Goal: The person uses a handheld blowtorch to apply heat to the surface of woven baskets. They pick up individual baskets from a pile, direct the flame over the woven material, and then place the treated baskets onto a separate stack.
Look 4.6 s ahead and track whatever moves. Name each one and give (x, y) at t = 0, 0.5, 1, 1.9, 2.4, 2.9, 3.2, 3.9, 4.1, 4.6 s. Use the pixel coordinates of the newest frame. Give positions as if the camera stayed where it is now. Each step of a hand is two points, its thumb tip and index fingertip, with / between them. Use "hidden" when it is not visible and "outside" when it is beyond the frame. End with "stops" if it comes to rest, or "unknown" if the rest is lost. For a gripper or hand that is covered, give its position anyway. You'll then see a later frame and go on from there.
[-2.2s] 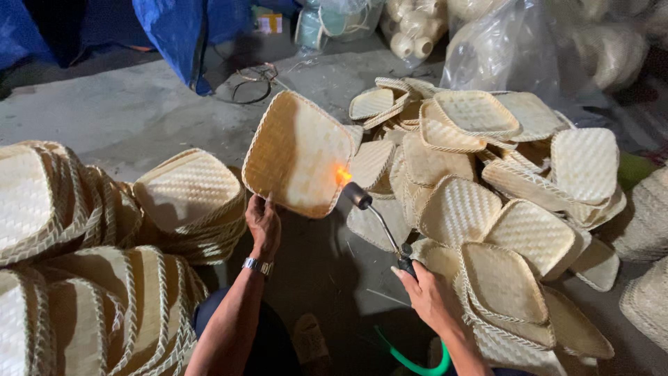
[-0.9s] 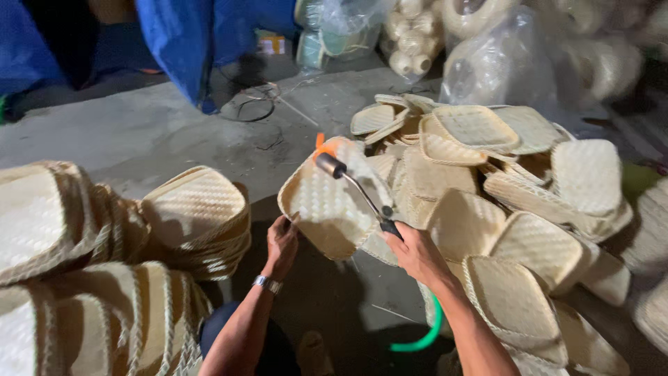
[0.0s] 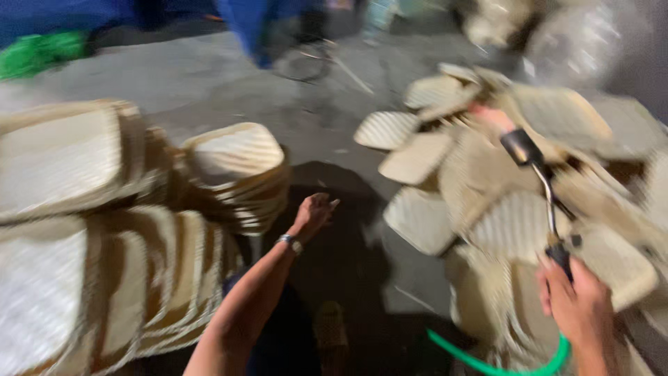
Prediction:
blowtorch with green hose: (547, 198) (617, 225) (632, 243) (540, 239) (502, 221) (497, 219) (501, 225) (446, 255) (435, 253) (483, 212)
square woven basket: (517, 228) (517, 228) (509, 214) (452, 184) (431, 200) (418, 194) (404, 180) (390, 151) (379, 152) (413, 178)
left hand: (332, 203)/(327, 202) (421, 250)/(414, 246) (462, 232)/(449, 221) (380, 194)/(376, 196) (368, 202)/(364, 203) (363, 202)/(357, 204) (356, 197)/(355, 197) (357, 193)/(359, 189) (356, 203)/(357, 199) (387, 235)/(390, 234)
right hand: (548, 266)/(543, 279) (591, 281)/(577, 292) (605, 302)/(595, 301) (543, 292)/(534, 300) (511, 272)/(508, 284) (504, 267)/(503, 280) (505, 271)/(511, 294) (455, 304)/(459, 324) (444, 308)/(442, 317) (460, 266)/(467, 277)

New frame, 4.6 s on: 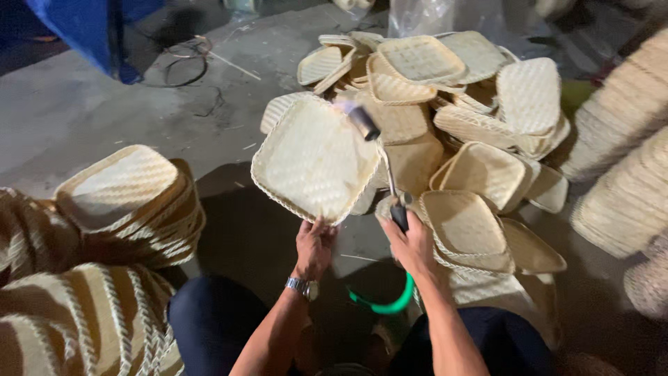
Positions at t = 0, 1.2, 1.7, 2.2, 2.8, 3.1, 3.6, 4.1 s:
blowtorch with green hose: (387, 169) (428, 145) (392, 196) (394, 194) (404, 173) (388, 177) (445, 175) (418, 202)
square woven basket: (316, 159) (345, 170) (300, 125) (292, 132) (305, 159) (317, 181) (318, 236) (315, 172)
left hand: (319, 218)/(322, 215) (297, 183)/(302, 179) (272, 171)/(272, 167) (259, 173)/(261, 168) (262, 172)/(261, 171) (279, 177)/(260, 152) (305, 229)/(304, 219) (298, 185)/(288, 182)
right hand: (383, 221)/(393, 229) (441, 198)/(440, 196) (416, 237)/(424, 233) (421, 232)/(429, 229) (422, 215)/(427, 214) (411, 219)/(417, 224) (457, 225)/(457, 235) (441, 249)/(442, 258)

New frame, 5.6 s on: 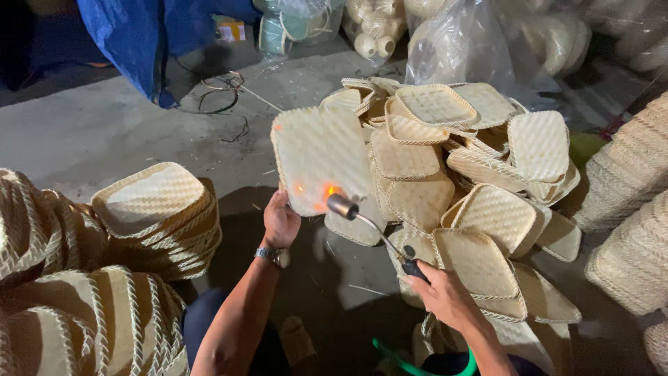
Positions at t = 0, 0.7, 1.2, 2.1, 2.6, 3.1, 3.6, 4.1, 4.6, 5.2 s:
blowtorch with green hose: (379, 232) (427, 182) (414, 215) (369, 222) (399, 227) (431, 207) (480, 190) (503, 205) (511, 214) (518, 219)
square woven basket: (320, 160) (320, 165) (300, 150) (316, 162) (302, 165) (245, 151) (150, 182) (149, 198) stops
bunch of nested woven baskets: (477, 266) (477, 266) (477, 266) (477, 266) (477, 266) (477, 266) (477, 266) (477, 266) (474, 233) (409, 231)
left hand: (285, 193)/(293, 187) (267, 189)/(280, 180) (254, 185)/(264, 172) (285, 181)/(293, 182) (271, 181)/(277, 181) (238, 178)/(240, 174) (187, 210)/(182, 197) (335, 264)/(343, 260) (435, 276)/(422, 279) (349, 292)/(352, 283)
right hand: (409, 279)/(411, 274) (449, 223)/(450, 231) (442, 264)/(438, 266) (411, 263)/(416, 271) (426, 271)/(432, 280) (460, 250)/(457, 250) (495, 241)/(495, 250) (500, 253)/(496, 255) (506, 262)/(500, 260) (514, 268)/(507, 270)

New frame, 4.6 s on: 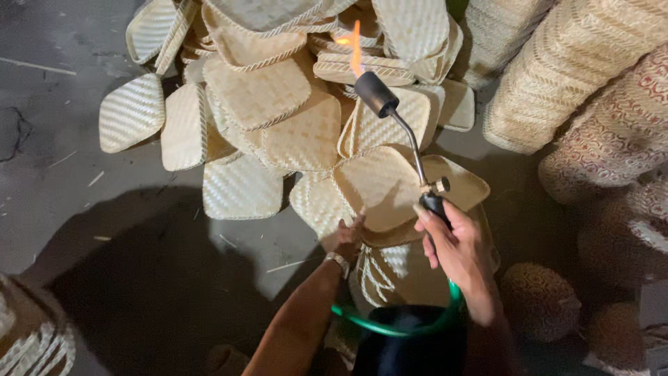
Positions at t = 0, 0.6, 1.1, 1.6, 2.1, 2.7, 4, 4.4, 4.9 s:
blowtorch with green hose: (413, 149) (423, 150) (422, 147) (414, 157) (402, 161) (411, 153) (413, 152) (403, 153) (400, 157)
bunch of nested woven baskets: (378, 192) (300, 223) (241, 271) (220, 284) stops
bunch of nested woven baskets: (318, 205) (318, 205) (318, 205) (330, 213) (330, 221) (259, 276) (235, 276) stops
square woven basket: (301, 134) (301, 134) (301, 134) (301, 134) (301, 134) (301, 134) (293, 158) (245, 214) (159, 243)
left hand: (363, 214)/(353, 218) (282, 274)/(281, 262) (262, 256)/(236, 247) (325, 215)/(318, 221) (324, 213)/(315, 210) (233, 268)/(222, 267) (267, 173)/(261, 174) (224, 250)/(224, 241) (164, 301)/(171, 288)
right hand: (423, 215)/(416, 211) (433, 217)/(426, 217) (433, 217)/(425, 217) (424, 224)/(421, 230) (417, 229)/(410, 226) (425, 219)/(419, 216) (426, 222)/(422, 217) (415, 220)/(410, 221) (412, 220)/(409, 225)

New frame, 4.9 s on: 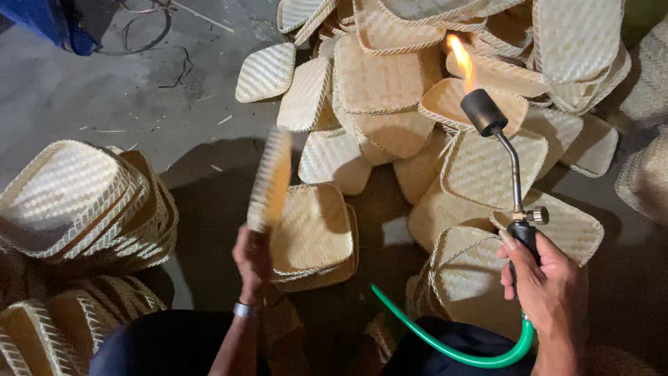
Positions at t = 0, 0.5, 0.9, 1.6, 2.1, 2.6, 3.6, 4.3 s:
blowtorch with green hose: (516, 172) (530, 180) (556, 200) (541, 185) (520, 165) (519, 171) (555, 122) (533, 116)
square woven basket: (269, 183) (299, 236) (307, 239) (307, 239) (307, 239) (307, 239) hidden hidden
square woven basket: (334, 162) (334, 162) (336, 171) (340, 167) (323, 167) (306, 230) (307, 235) (307, 235)
left hand: (252, 234)/(259, 226) (317, 197)/(308, 182) (322, 184)/(312, 174) (309, 152)/(310, 158) (314, 182)/(309, 186) (344, 298)/(341, 267) (43, 157)/(72, 105) (53, 188)/(28, 147)
right hand: (508, 241)/(501, 246) (518, 249)/(513, 250) (542, 275)/(542, 275) (528, 260)/(530, 249) (508, 233)/(499, 235) (508, 236)/(501, 246) (541, 192)/(540, 205) (516, 177)/(519, 193)

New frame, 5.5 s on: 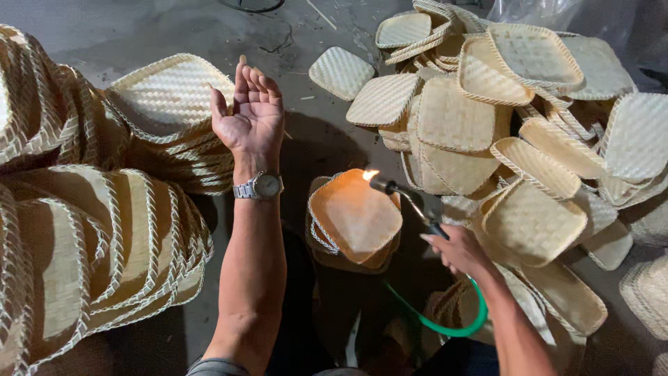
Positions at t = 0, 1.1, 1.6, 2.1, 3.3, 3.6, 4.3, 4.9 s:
blowtorch with green hose: (411, 204) (432, 220) (410, 267) (430, 245) (355, 209) (366, 231) (358, 202) (413, 225)
left hand: (209, 88)/(239, 62) (201, 86)/(227, 66) (200, 86)/(225, 67) (196, 84)/(220, 64) (179, 88)/(208, 65) (182, 87)/(212, 67) (206, 89)/(238, 79) (325, 140)/(330, 144)
right hand: (426, 237)/(437, 248) (449, 250)/(456, 258) (440, 293)/(455, 302) (448, 271)/(466, 284) (377, 234)/(388, 240) (394, 257)/(413, 262) (374, 226)/(386, 232) (423, 249)/(434, 247)

